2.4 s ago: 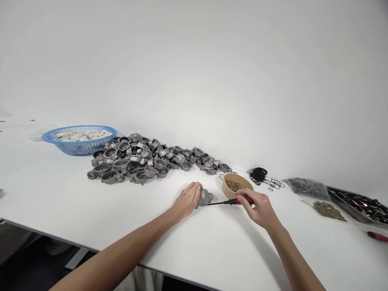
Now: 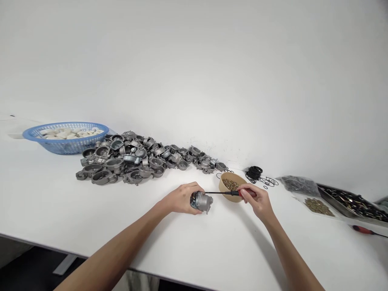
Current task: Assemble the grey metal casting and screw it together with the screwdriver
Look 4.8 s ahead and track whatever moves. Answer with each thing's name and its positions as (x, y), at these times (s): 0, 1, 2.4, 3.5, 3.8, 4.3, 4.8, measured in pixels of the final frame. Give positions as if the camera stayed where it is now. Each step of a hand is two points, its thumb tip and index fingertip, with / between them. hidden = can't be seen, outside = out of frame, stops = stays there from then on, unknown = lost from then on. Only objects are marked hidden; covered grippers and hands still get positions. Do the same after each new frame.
grey metal casting assembly: (201, 201) (200, 192) (191, 181) (235, 181) (289, 187) (287, 193) (288, 193)
red-handled screwdriver: (233, 193) (233, 189) (221, 188) (209, 196) stops
left hand: (201, 212)/(205, 196) (199, 198)/(202, 187) (190, 187)/(192, 176) (215, 206)/(217, 187) (198, 200)/(205, 200) (195, 202)/(203, 201) (195, 203)/(202, 204)
right hand: (242, 189)/(238, 191) (240, 191)/(237, 186) (226, 191)/(225, 188) (225, 186)/(244, 167) (279, 187)/(298, 178) (279, 192)/(299, 185) (279, 191)/(298, 186)

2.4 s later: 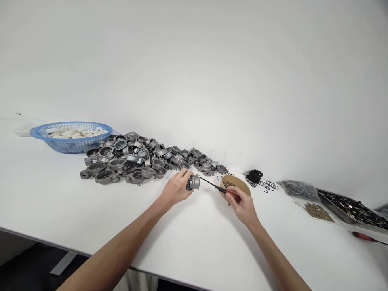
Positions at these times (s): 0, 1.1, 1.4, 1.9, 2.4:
grey metal casting assembly: (193, 183) (236, 184) (289, 191) (287, 197) (288, 197)
red-handled screwdriver: (222, 190) (211, 198) stops
left hand: (192, 188)/(193, 177) (216, 208)/(219, 189) (199, 202)/(206, 202) (196, 203)/(204, 203) (196, 205)/(202, 206)
right hand: (227, 193)/(226, 191) (226, 189)/(245, 170) (279, 191)/(298, 183) (279, 196)/(299, 189) (279, 195)/(298, 190)

